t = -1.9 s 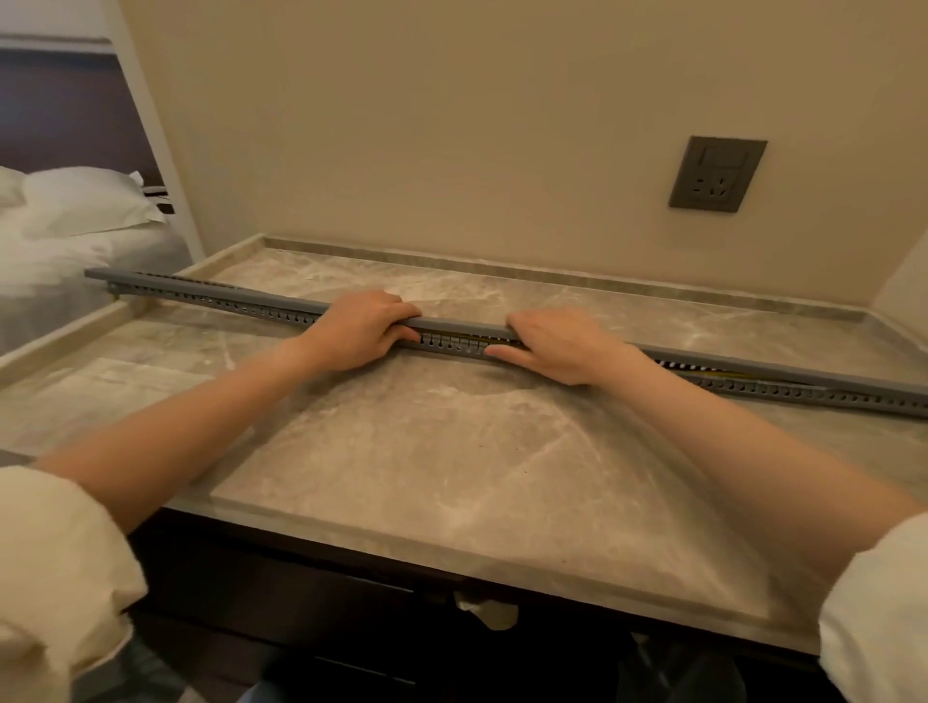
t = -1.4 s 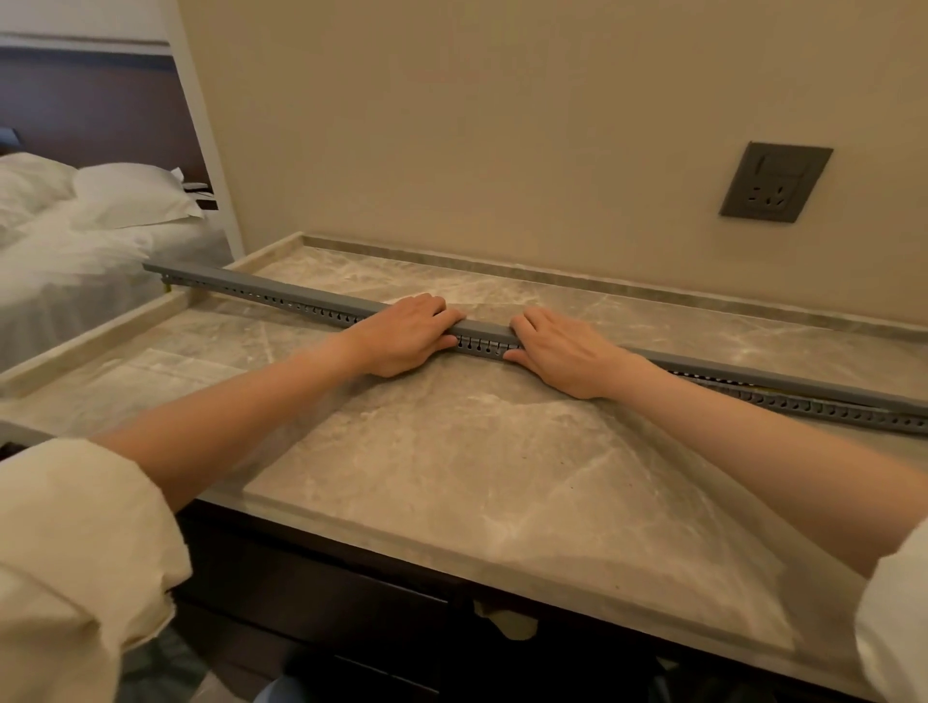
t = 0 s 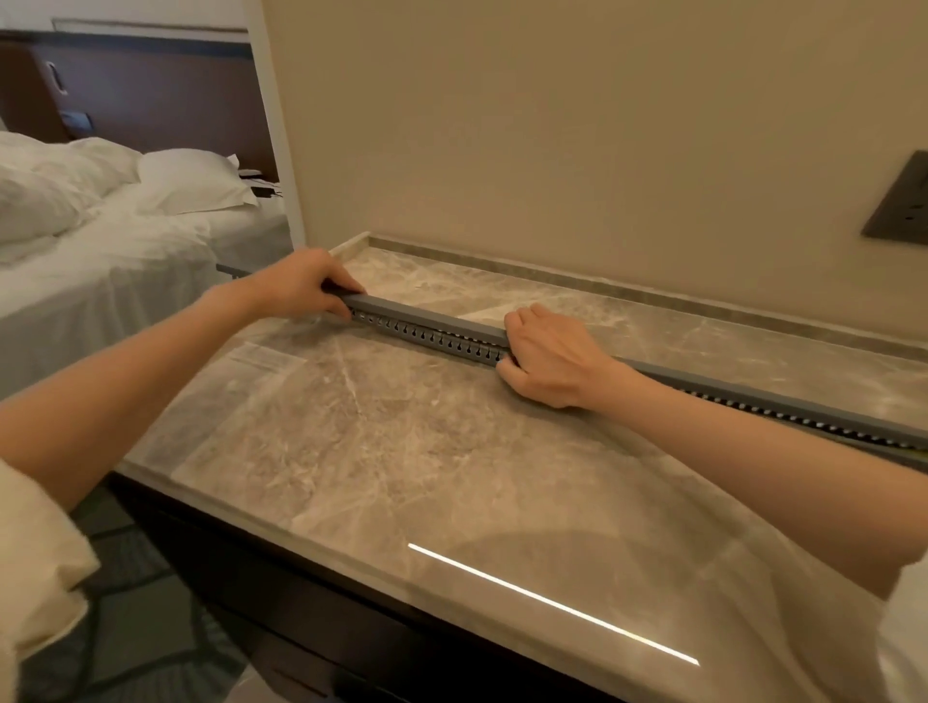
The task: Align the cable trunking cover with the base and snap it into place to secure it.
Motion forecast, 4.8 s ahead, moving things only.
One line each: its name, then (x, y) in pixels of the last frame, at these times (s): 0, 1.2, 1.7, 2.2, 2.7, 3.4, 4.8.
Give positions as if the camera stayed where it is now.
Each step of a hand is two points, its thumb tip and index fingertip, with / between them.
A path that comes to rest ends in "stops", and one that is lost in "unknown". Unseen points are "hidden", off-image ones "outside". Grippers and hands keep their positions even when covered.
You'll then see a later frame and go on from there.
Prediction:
grey trunking cover: (616, 368) (574, 342) (570, 337) (575, 348) (563, 346) (553, 348) (543, 344)
grey slotted trunking base: (616, 384) (568, 373) (567, 372) (572, 378) (323, 299) (311, 297) (274, 284)
yellow cable: hidden (568, 359) (567, 357) (572, 364) (647, 380) hidden hidden
left hand: (347, 314)/(365, 299) (305, 275)/(319, 280) (311, 268)/(327, 266) (289, 290)/(307, 280) (280, 282)/(305, 269) (282, 282)/(301, 264) (252, 283)/(247, 271)
right hand: (501, 350)/(521, 349) (400, 291)/(396, 307) (386, 285)/(390, 268) (368, 305)/(392, 296) (326, 302)/(351, 290) (327, 297)/(347, 293) (312, 287)/(308, 280)

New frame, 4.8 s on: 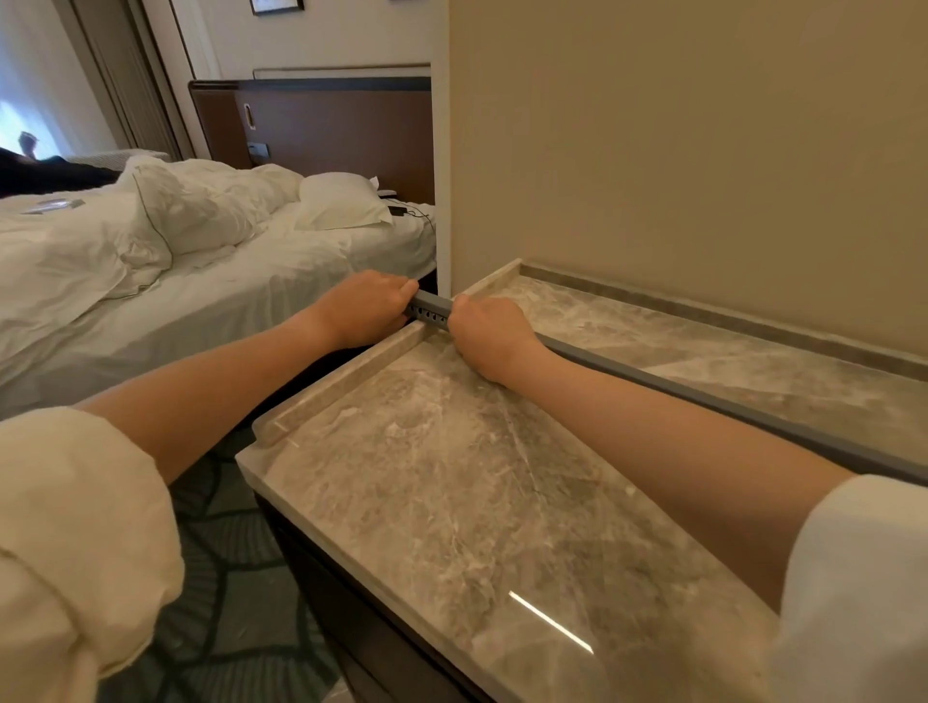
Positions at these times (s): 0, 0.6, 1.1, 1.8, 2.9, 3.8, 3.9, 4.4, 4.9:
grey trunking cover: (754, 419) (753, 416) (735, 413) (795, 433) outside outside outside outside outside
grey slotted trunking base: (431, 315) (777, 454) (734, 442) (796, 453) outside outside outside outside outside
yellow cable: hidden (717, 424) (709, 424) (385, 326) (437, 346) (466, 340) (469, 340) (540, 285) outside
left hand: (408, 311)/(404, 299) (406, 311)/(398, 298) (411, 308)/(413, 316) (392, 310)/(408, 292) (836, 472)/(866, 451) (861, 464)/(866, 447) (850, 454)/(854, 438) (872, 366)/(884, 366) (913, 384)/(877, 346)
right hand: (470, 321)/(466, 313) (466, 330)/(463, 324) (458, 331)/(465, 324) (468, 345)/(488, 318) outside outside outside outside outside

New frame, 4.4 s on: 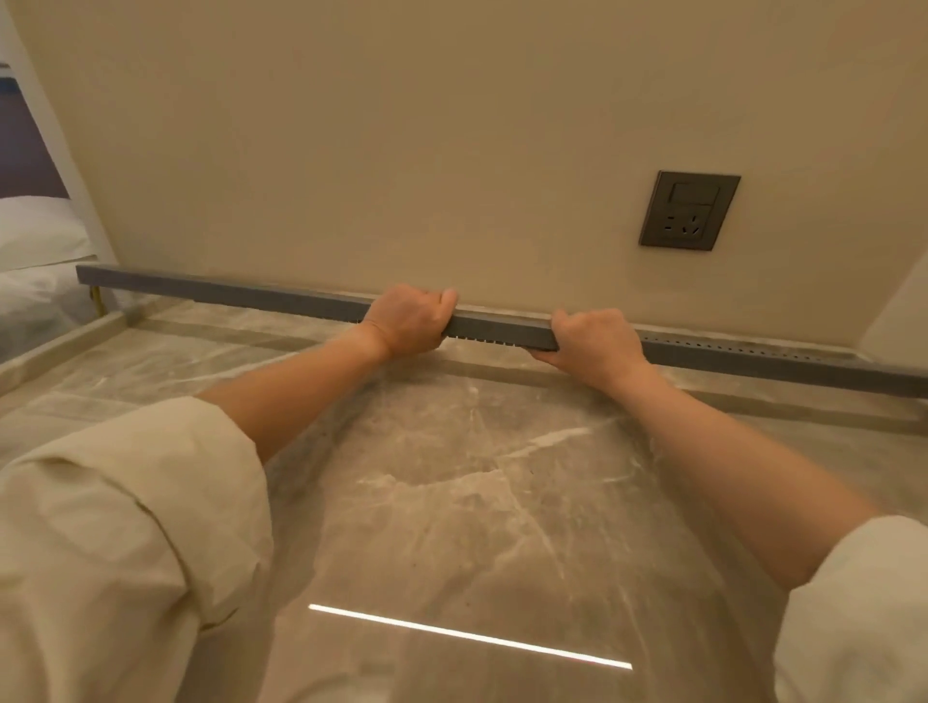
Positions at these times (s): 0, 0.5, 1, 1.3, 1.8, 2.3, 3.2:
grey trunking cover: (490, 328) (495, 314) (495, 317) (505, 313) (500, 304) (495, 302) (499, 296)
grey slotted trunking base: (490, 341) (499, 306) (495, 328) (505, 304) (500, 296) (495, 294) (500, 284)
yellow cable: (97, 297) (425, 320) (730, 341) (903, 354) (900, 325) (885, 325) (924, 268)
left hand: (431, 319)/(430, 317) (469, 326)/(448, 305) (415, 311)/(422, 298) (416, 304)/(428, 289) (420, 297)/(426, 291) (429, 299)/(418, 297) (442, 294)/(424, 280)
right hand: (527, 347)/(568, 339) (542, 331)/(565, 320) (527, 340)/(564, 324) (544, 330)/(566, 313) (559, 318)/(572, 291) (553, 318)/(583, 295) (596, 341)/(603, 293)

